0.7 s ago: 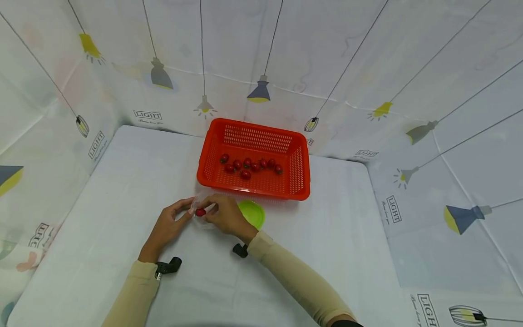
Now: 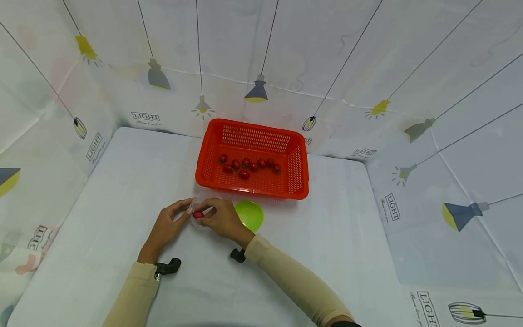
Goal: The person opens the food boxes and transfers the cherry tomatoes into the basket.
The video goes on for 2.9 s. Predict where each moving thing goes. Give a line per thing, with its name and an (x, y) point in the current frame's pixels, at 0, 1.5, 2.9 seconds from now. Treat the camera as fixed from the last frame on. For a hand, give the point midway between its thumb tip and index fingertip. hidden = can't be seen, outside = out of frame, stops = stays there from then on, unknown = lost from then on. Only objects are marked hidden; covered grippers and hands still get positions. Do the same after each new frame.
red cherry tomato: (198, 214) (212, 206) (229, 176)
right hand: (204, 214) (217, 206) (234, 176)

